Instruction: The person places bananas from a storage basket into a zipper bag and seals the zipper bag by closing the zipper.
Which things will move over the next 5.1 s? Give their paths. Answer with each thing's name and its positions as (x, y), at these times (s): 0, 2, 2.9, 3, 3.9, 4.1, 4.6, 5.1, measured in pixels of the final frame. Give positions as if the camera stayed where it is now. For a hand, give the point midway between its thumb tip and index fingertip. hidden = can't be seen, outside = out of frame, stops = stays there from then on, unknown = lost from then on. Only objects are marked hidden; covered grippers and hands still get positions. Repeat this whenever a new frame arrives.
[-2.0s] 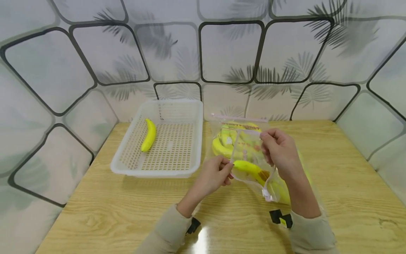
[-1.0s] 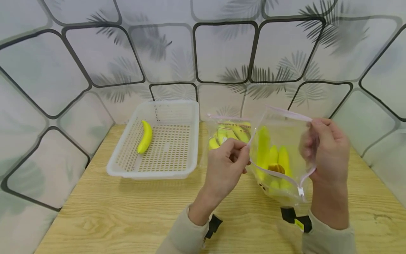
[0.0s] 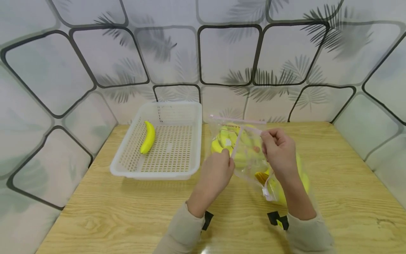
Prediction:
clear zipper bag with pink zip: (271, 168) (278, 175) (276, 175) (277, 175) (272, 172) stops
single yellow banana: (150, 138) (149, 134) (159, 136) (162, 135) (209, 140) (220, 150) (225, 165) (229, 167)
bunch of yellow bananas: (287, 185) (294, 181) (292, 181) (293, 181) (294, 179) stops
left hand: (229, 162) (152, 146) (158, 136) (157, 132) (194, 140) (206, 148) (217, 161) (221, 163)
right hand: (262, 135) (248, 142) (245, 144) (246, 143) (252, 139) stops

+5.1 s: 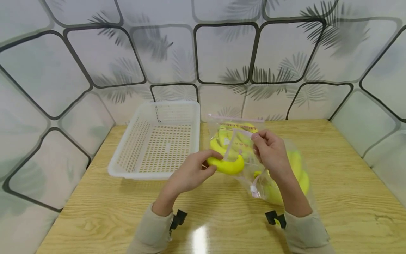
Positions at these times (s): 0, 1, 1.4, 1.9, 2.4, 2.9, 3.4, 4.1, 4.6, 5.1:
clear zipper bag with pink zip: (270, 171) (271, 171) (272, 169) (266, 164) (255, 152) (257, 166) (252, 170) (252, 167) (247, 167) (240, 154)
single yellow banana: (226, 167) (238, 168) (243, 165) (252, 155) (245, 144) (264, 162) (259, 163) (261, 166) (255, 167) (252, 155)
single yellow banana: hidden hidden hidden hidden hidden (240, 196) (235, 194) (232, 193) (225, 193) (212, 171)
bunch of yellow bananas: (294, 176) (296, 176) (291, 183) (274, 183) (254, 174) (260, 182) (257, 182) (255, 184) (249, 184) (236, 166)
left hand: (219, 163) (227, 165) (232, 156) (236, 133) (234, 110) (225, 125) (224, 144) (226, 139) (217, 136) (200, 126)
right hand: (252, 138) (254, 136) (262, 133) (281, 126) (283, 131) (273, 134) (268, 133) (283, 134) (273, 138) (277, 129)

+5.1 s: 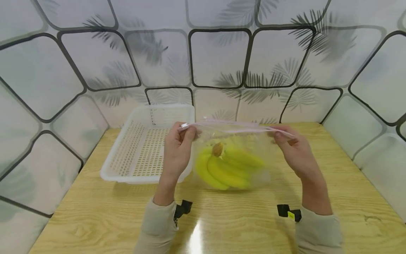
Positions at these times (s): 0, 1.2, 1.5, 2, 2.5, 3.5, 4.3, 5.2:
clear zipper bag with pink zip: (233, 157) (239, 162) (244, 161) (245, 160) (256, 160) (252, 157) (246, 160) (241, 162)
single yellow banana: (245, 158) (250, 169) (253, 169) (255, 166) (268, 171) (268, 170) hidden (246, 174)
single yellow banana: (206, 174) (210, 185) (215, 185) (218, 185) hidden hidden hidden (211, 183)
bunch of yellow bananas: (230, 169) (233, 180) (236, 182) (239, 180) (225, 182) (225, 180) (228, 179) (229, 178)
left hand: (194, 129) (203, 132) (203, 139) (206, 141) (213, 150) (216, 150) (213, 146) (210, 143)
right hand: (269, 132) (294, 129) (306, 134) (293, 122) (219, 147) (222, 149) (232, 144) (252, 136)

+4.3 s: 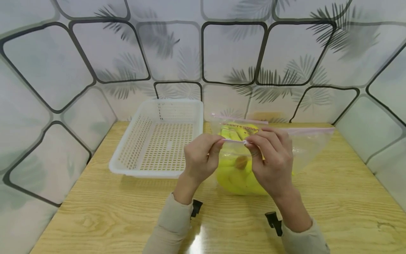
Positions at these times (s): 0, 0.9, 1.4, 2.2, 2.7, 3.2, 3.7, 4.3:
clear zipper bag with pink zip: (260, 159) (255, 160) (252, 161) (255, 159) (254, 158) (254, 158) (257, 166) (253, 157)
single yellow banana: hidden (260, 174) (263, 171) (263, 169) (262, 169) (263, 168) (267, 173) (259, 165)
single yellow banana: hidden (223, 181) (221, 181) (221, 180) (220, 179) (222, 179) (232, 192) hidden
bunch of yellow bananas: (241, 178) (242, 177) (242, 178) (244, 177) (242, 177) (244, 178) (251, 184) (244, 176)
left hand: (225, 143) (223, 140) (216, 137) (211, 133) (209, 130) (215, 139) (226, 160) (225, 172)
right hand: (246, 141) (267, 134) (285, 128) (311, 124) (317, 123) (309, 130) (297, 127) (284, 131)

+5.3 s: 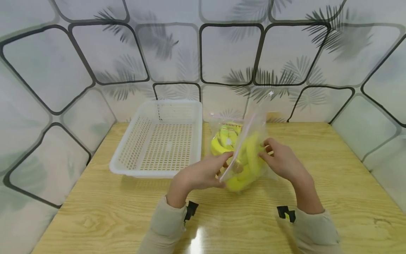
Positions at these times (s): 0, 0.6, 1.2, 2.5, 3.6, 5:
clear zipper bag with pink zip: (247, 152) (247, 167) (246, 173) (241, 154) (239, 138) (251, 120)
single yellow banana: hidden hidden hidden hidden (211, 176) (217, 135)
bunch of yellow bananas: (244, 172) (243, 176) (240, 180) (237, 170) (253, 161) (267, 141)
left hand: (232, 170) (226, 143) (219, 149) (206, 141) (191, 135) (228, 143)
right hand: (259, 149) (255, 147) (250, 151) (277, 179) unknown

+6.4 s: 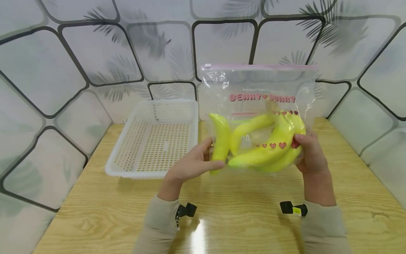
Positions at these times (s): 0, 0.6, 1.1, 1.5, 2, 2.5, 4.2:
clear zipper bag with pink zip: (258, 119) (258, 122) (258, 124) (268, 130) (268, 143) (262, 142) (295, 144)
single yellow banana: (221, 141) (228, 129) (230, 134) (243, 142) (245, 158) (241, 155) (278, 148)
bunch of yellow bananas: (270, 143) (268, 139) (268, 142) (279, 152) (281, 161) (275, 160) (303, 148)
left hand: (225, 151) (232, 140) (236, 144) (251, 152) (257, 163) (251, 154) (275, 158)
right hand: (288, 129) (288, 126) (279, 134) unknown

